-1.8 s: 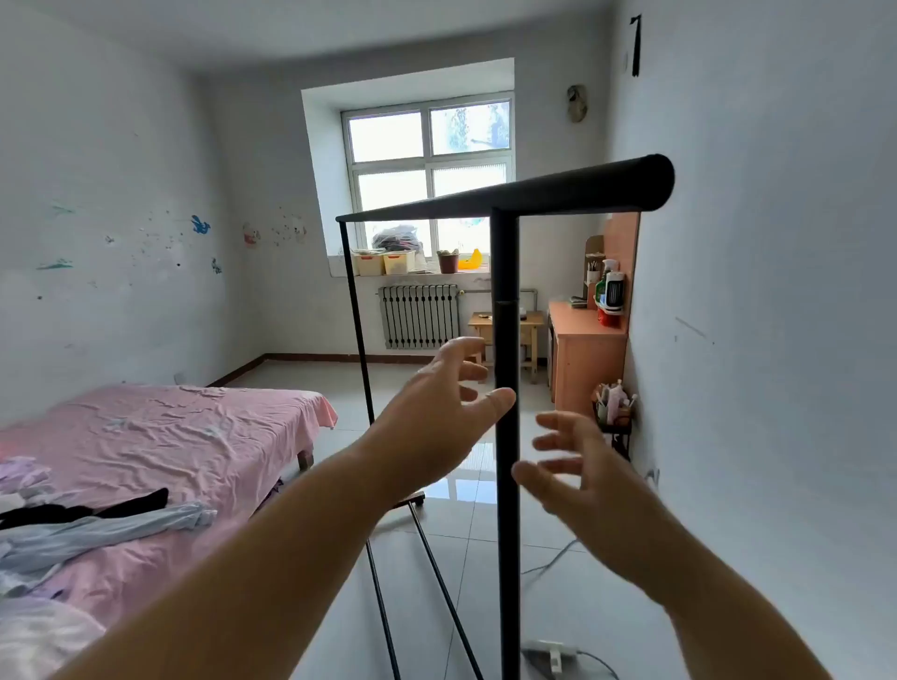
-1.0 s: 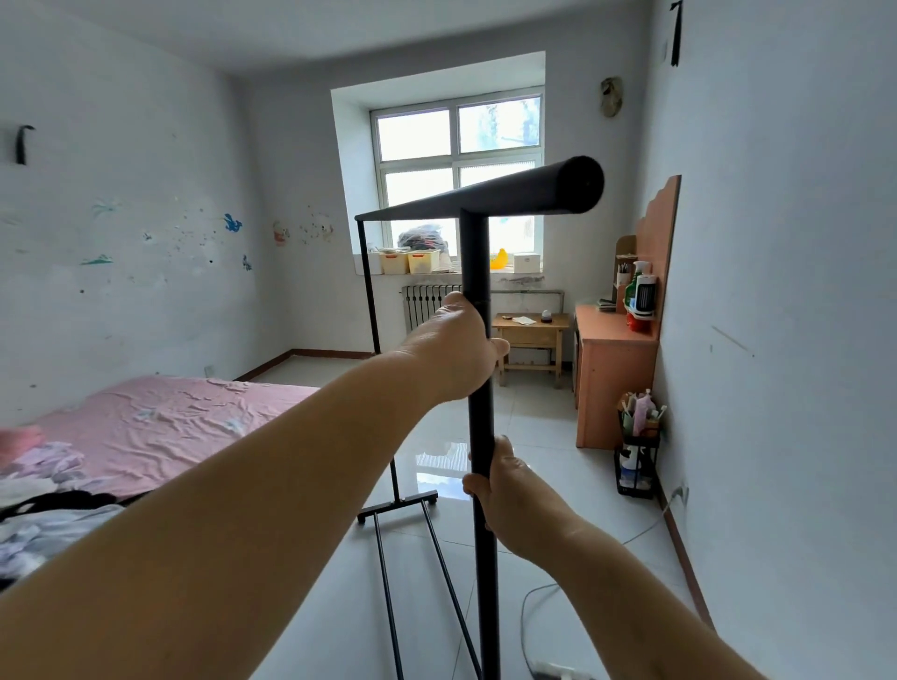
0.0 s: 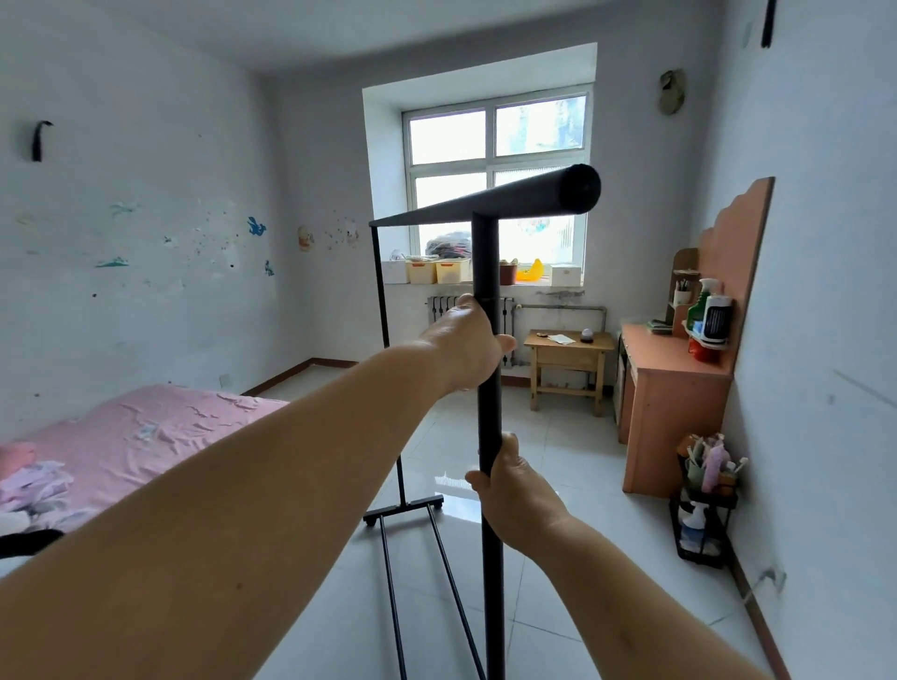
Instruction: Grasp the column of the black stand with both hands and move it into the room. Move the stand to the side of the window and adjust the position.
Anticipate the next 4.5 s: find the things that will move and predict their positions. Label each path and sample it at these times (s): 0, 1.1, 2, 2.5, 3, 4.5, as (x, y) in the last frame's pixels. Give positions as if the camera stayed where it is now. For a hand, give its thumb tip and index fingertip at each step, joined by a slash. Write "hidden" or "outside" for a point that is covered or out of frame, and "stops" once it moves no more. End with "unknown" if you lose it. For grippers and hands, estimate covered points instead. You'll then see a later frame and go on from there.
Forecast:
black metal clothes stand: (489, 404) (424, 319) (426, 292) (433, 280) (454, 275) (492, 261)
left hand: (515, 333)/(483, 318) (434, 279)/(422, 274) (431, 262)/(421, 260) (438, 256)/(429, 255) (459, 250)/(450, 248) (495, 243)/(487, 242)
right hand: (483, 465)/(488, 456) (416, 349)/(426, 346) (420, 318)/(426, 316) (429, 298)/(433, 290) (450, 288)/(452, 284) (489, 272)/(490, 271)

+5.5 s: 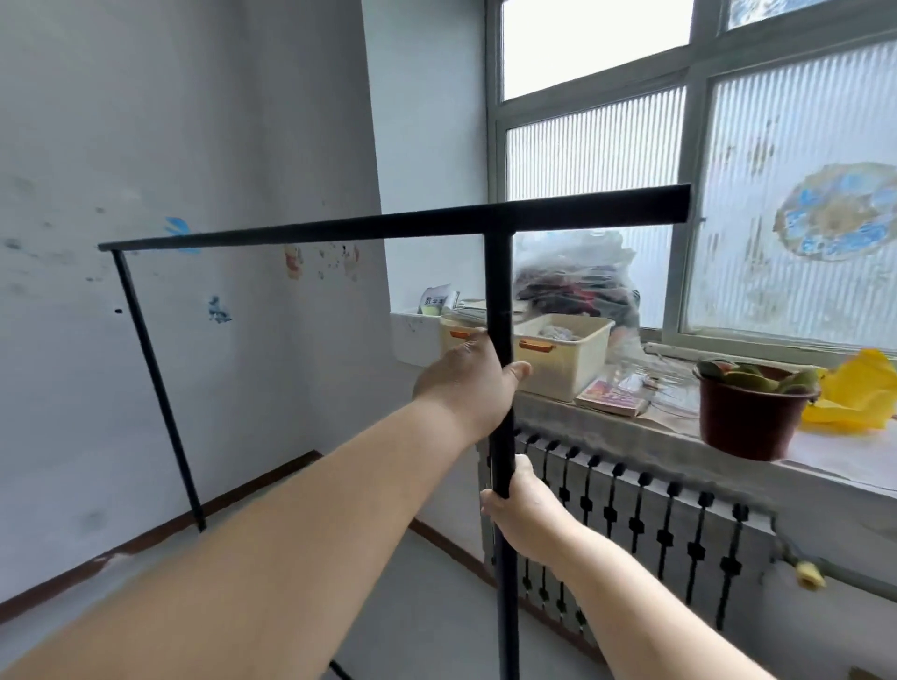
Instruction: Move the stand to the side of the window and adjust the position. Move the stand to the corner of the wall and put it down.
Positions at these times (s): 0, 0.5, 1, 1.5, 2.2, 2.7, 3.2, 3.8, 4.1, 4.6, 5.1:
black metal clothes stand: (502, 442) (466, 362) (456, 327) (430, 315) (395, 298) (373, 292) (352, 295) (326, 289) (328, 289) (325, 286) (313, 285)
left hand: (525, 357)/(489, 353) (419, 253)/(392, 231) (417, 226)/(397, 226) (395, 233)/(378, 229) (365, 233)/(351, 231) (344, 236)/(330, 233) (319, 268)/(311, 252) (321, 284)/(316, 282) (326, 288)/(324, 290) (315, 287)/(315, 286) (300, 292)/(300, 293)
right hand: (489, 488)/(496, 471) (458, 426)/(463, 418) (447, 385)/(449, 381) (426, 365)/(437, 363) (395, 338)/(401, 339) (372, 329)/(378, 330) (350, 322)/(352, 321) (322, 314)/(329, 310) (326, 310)/(333, 306) (319, 307)/(326, 305) (306, 311)/(311, 303)

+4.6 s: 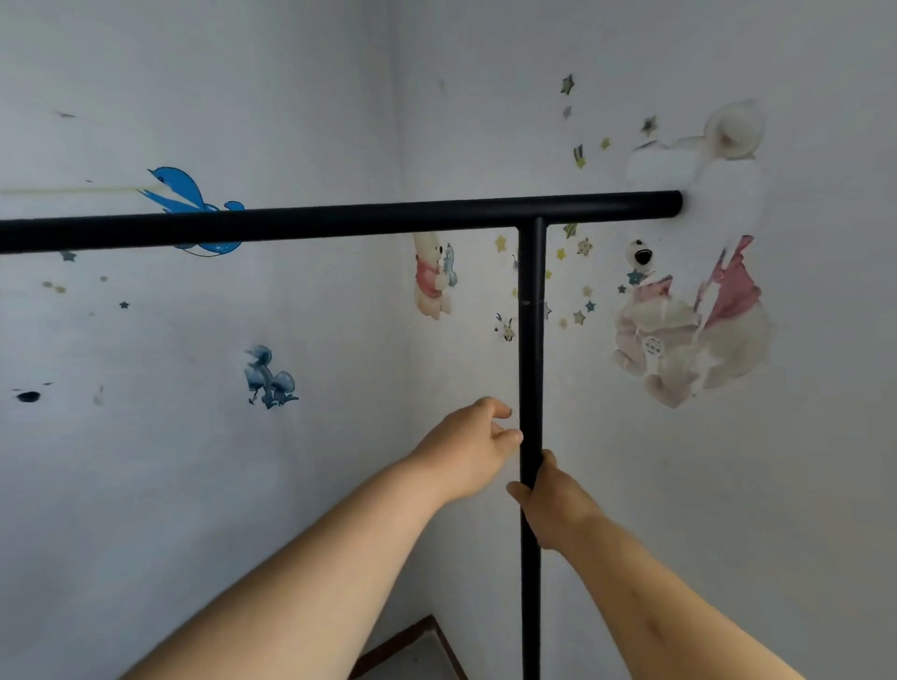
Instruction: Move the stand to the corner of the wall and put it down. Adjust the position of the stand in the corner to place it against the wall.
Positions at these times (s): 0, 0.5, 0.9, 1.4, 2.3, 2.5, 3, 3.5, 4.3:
black metal clothes stand: (531, 390) (485, 368) (441, 352) (397, 342) (375, 341) (377, 342) outside stops
left hand: (518, 426)/(508, 408) (451, 414)/(449, 403) (401, 378)/(399, 372) (337, 382)/(333, 378) (283, 398)/(276, 396) (273, 408)/(267, 405) (136, 473)/(132, 469) outside outside
right hand: (512, 478)/(529, 460) (460, 461)/(474, 423) (460, 445)/(442, 430) (410, 408)/(401, 392) (374, 415)/(375, 400) (373, 420)/(374, 410) (244, 460)/(263, 441) (1, 586)/(39, 541) outside

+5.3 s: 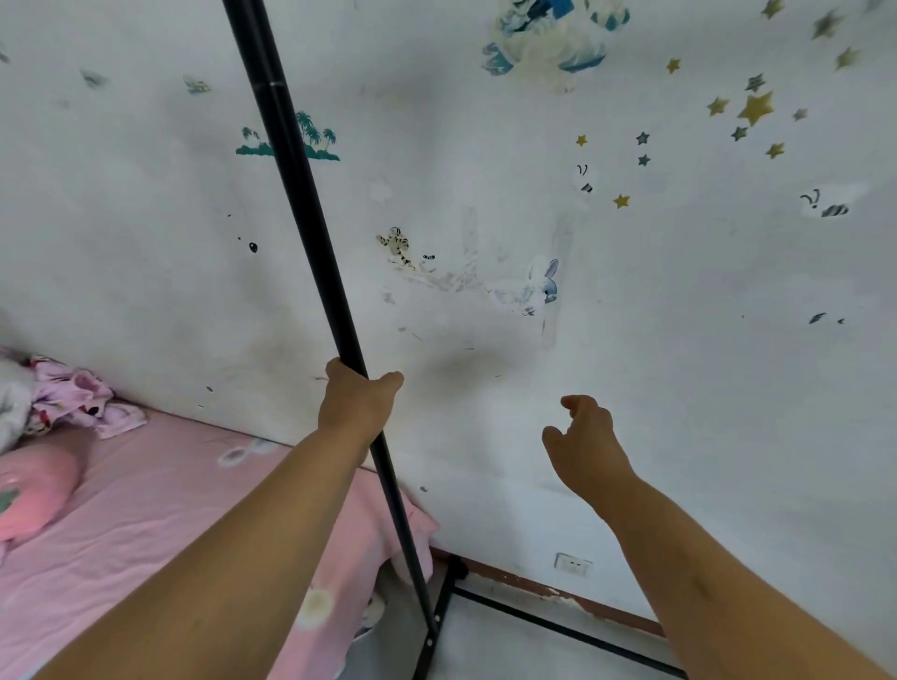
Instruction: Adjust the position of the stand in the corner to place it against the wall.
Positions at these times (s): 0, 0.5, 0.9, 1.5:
black metal clothes stand: (342, 329) (348, 337) (350, 350) (358, 382)
left hand: (396, 373)/(353, 363) (394, 398)/(352, 378) (403, 419)/(358, 400) (474, 455)/(437, 446)
right hand: (555, 429)/(567, 398) (572, 435)/(586, 406) (616, 460)/(632, 429) (713, 513)/(723, 481)

